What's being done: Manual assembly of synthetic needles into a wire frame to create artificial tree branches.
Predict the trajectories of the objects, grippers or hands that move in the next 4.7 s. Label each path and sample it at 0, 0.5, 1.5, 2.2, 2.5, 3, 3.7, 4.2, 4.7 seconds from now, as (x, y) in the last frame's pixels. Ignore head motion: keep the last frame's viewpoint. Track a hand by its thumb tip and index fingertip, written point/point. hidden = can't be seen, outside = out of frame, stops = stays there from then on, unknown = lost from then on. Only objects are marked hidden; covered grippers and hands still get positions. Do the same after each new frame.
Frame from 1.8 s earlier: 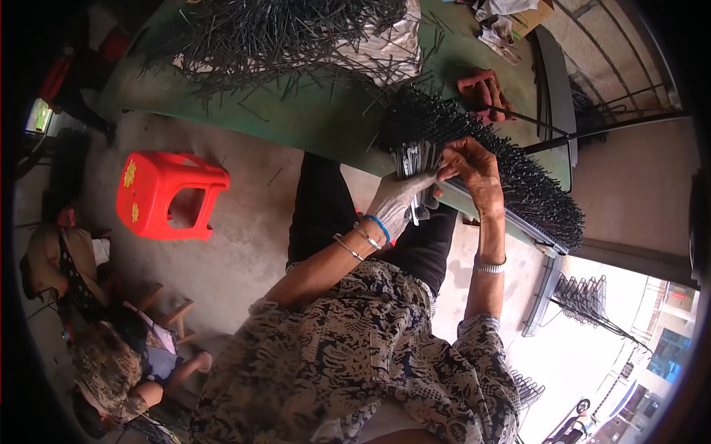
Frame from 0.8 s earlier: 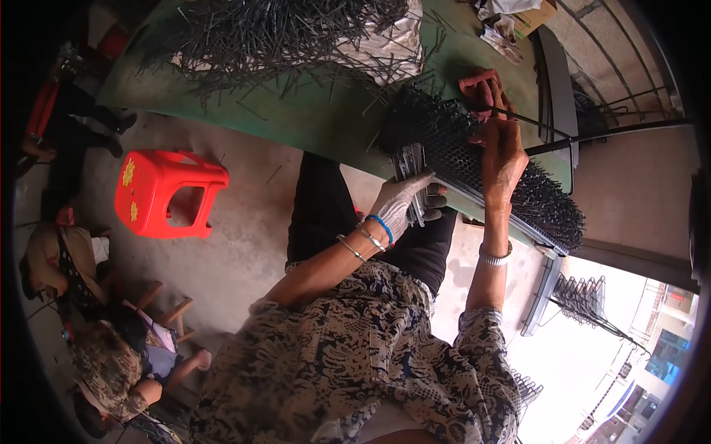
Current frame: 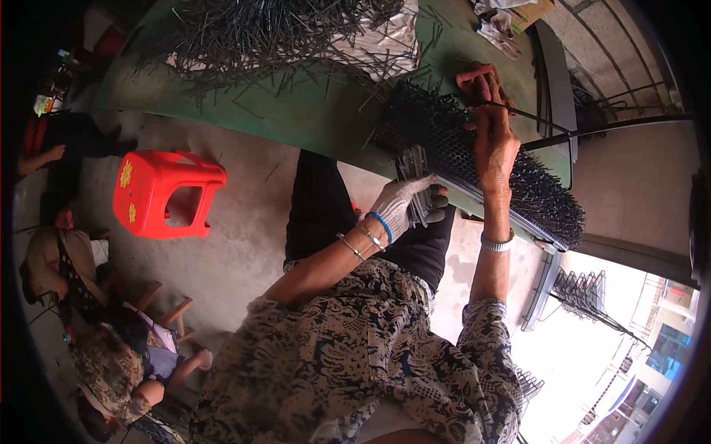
right hand: (483, 112)/(481, 109) (461, 122)/(459, 118) (456, 137)/(458, 126) (455, 151)/(450, 158) (457, 153)/(453, 152) (493, 138)/(489, 139) (490, 128)/(490, 125) (480, 125)/(481, 119) (475, 133)/(479, 122)

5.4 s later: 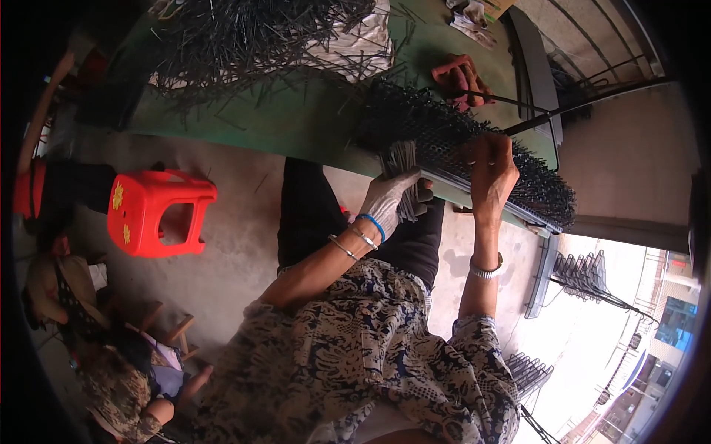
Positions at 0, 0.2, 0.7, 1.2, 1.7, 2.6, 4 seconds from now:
left hand: (416, 170)/(421, 173) (420, 172)/(424, 175) (419, 176)/(422, 182) (420, 176)/(423, 183) (420, 173)/(424, 178) (427, 180)/(430, 183) (425, 180)/(427, 185)
right hand: (483, 141)/(481, 139) (485, 127)/(485, 126) (476, 120)/(476, 117) (468, 117)/(468, 111) (459, 123)/(462, 117) (445, 162)/(443, 160) (456, 154)/(454, 150)

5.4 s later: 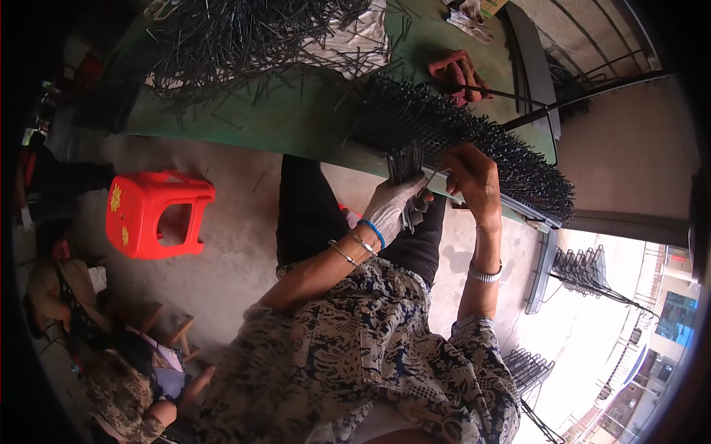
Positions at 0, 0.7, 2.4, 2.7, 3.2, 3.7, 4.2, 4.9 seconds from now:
right hand: (448, 160)/(443, 161) (494, 129)/(494, 127) (446, 156)/(447, 150) (462, 160)/(460, 157) (472, 140)/(472, 139) (447, 167)/(445, 165) (490, 143)/(492, 141) (446, 170)/(442, 169)

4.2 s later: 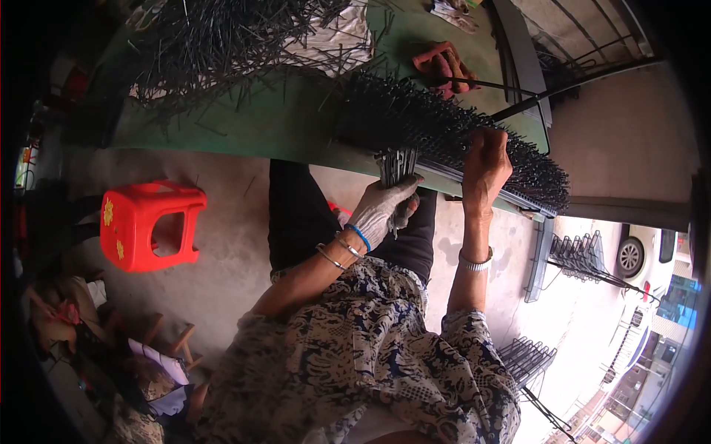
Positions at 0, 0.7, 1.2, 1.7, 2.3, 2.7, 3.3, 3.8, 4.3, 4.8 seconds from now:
bundle of dark synthetic needles: (397, 180) (401, 182) (395, 183) (396, 188) (399, 192) (402, 195) (396, 193) (397, 192) (400, 198) (394, 194)
right hand: (479, 135)/(481, 132) (435, 165)/(431, 164) (483, 154)/(482, 152) (478, 146)/(478, 143) (466, 138)/(469, 138) (465, 139)/(465, 137) (483, 158)/(481, 157) (463, 143)/(463, 139) (438, 181)/(436, 179) (483, 154)/(483, 151)

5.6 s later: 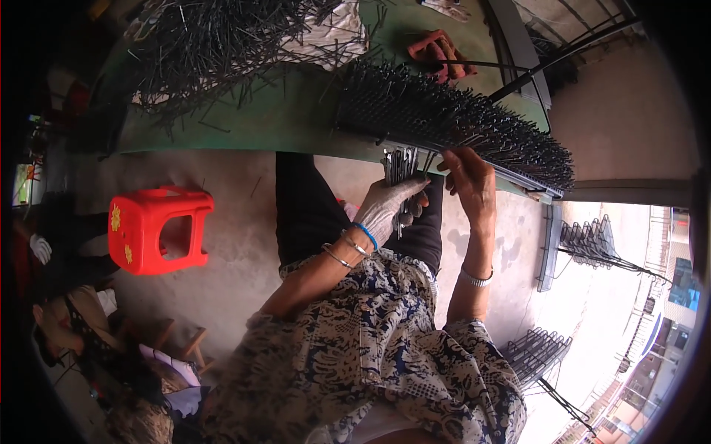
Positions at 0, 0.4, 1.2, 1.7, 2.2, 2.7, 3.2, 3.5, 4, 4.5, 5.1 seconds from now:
bundle of dark synthetic needles: (400, 180) (397, 181) (363, 168) (359, 164) (356, 157) (348, 162) (349, 157) (348, 157) (352, 153) stops
left hand: (421, 178)/(425, 185) (418, 176)/(424, 185) (377, 155)/(383, 162) (375, 156)/(381, 159) (371, 149)/(378, 155) (357, 149)/(368, 150) (357, 148)/(369, 152) (356, 148)/(368, 151) (363, 144)/(373, 147) stops
right hand: (452, 154)/(447, 155) (437, 165)/(437, 167) (409, 79)/(407, 78) (378, 78)/(376, 76) (382, 117)/(375, 107) (394, 74)/(396, 71) (387, 66)/(387, 64) (390, 68)/(390, 65) (371, 84)/(374, 78) (379, 125)/(378, 125) (388, 74)/(388, 72)

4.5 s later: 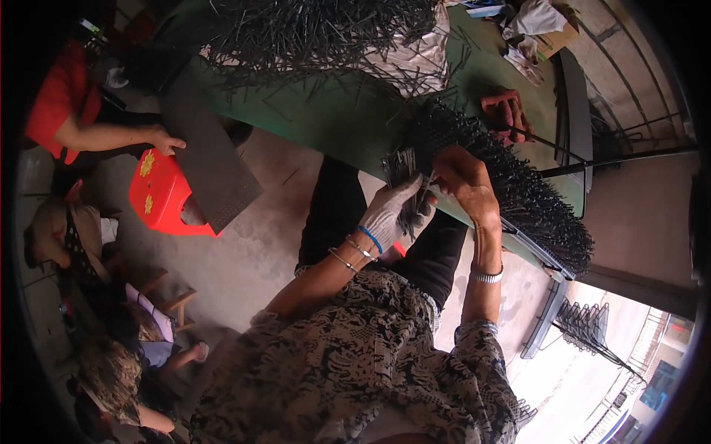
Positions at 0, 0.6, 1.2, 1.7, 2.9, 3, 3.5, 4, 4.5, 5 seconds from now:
bundle of dark synthetic needles: (405, 183) (404, 183) (412, 183) (403, 181) (416, 192) (411, 189) (410, 186) (410, 188) (417, 177) (405, 166)
left hand: (416, 174)/(426, 183) (416, 178)/(424, 182) (425, 178)/(429, 189) (414, 175)/(421, 179) (437, 188)/(440, 194) (431, 182)/(436, 187) (423, 181)/(428, 190) (425, 184)/(427, 192) (428, 168)/(431, 176) (418, 155)/(423, 161)
right hand: (439, 168)/(437, 167) (459, 121)/(460, 120) (439, 161)/(439, 163) (474, 127)/(479, 125) (463, 169)/(460, 172) (482, 156)/(479, 157) (478, 125)/(476, 124) (460, 126)/(462, 127) (456, 116)/(460, 116) (455, 113)/(460, 114)

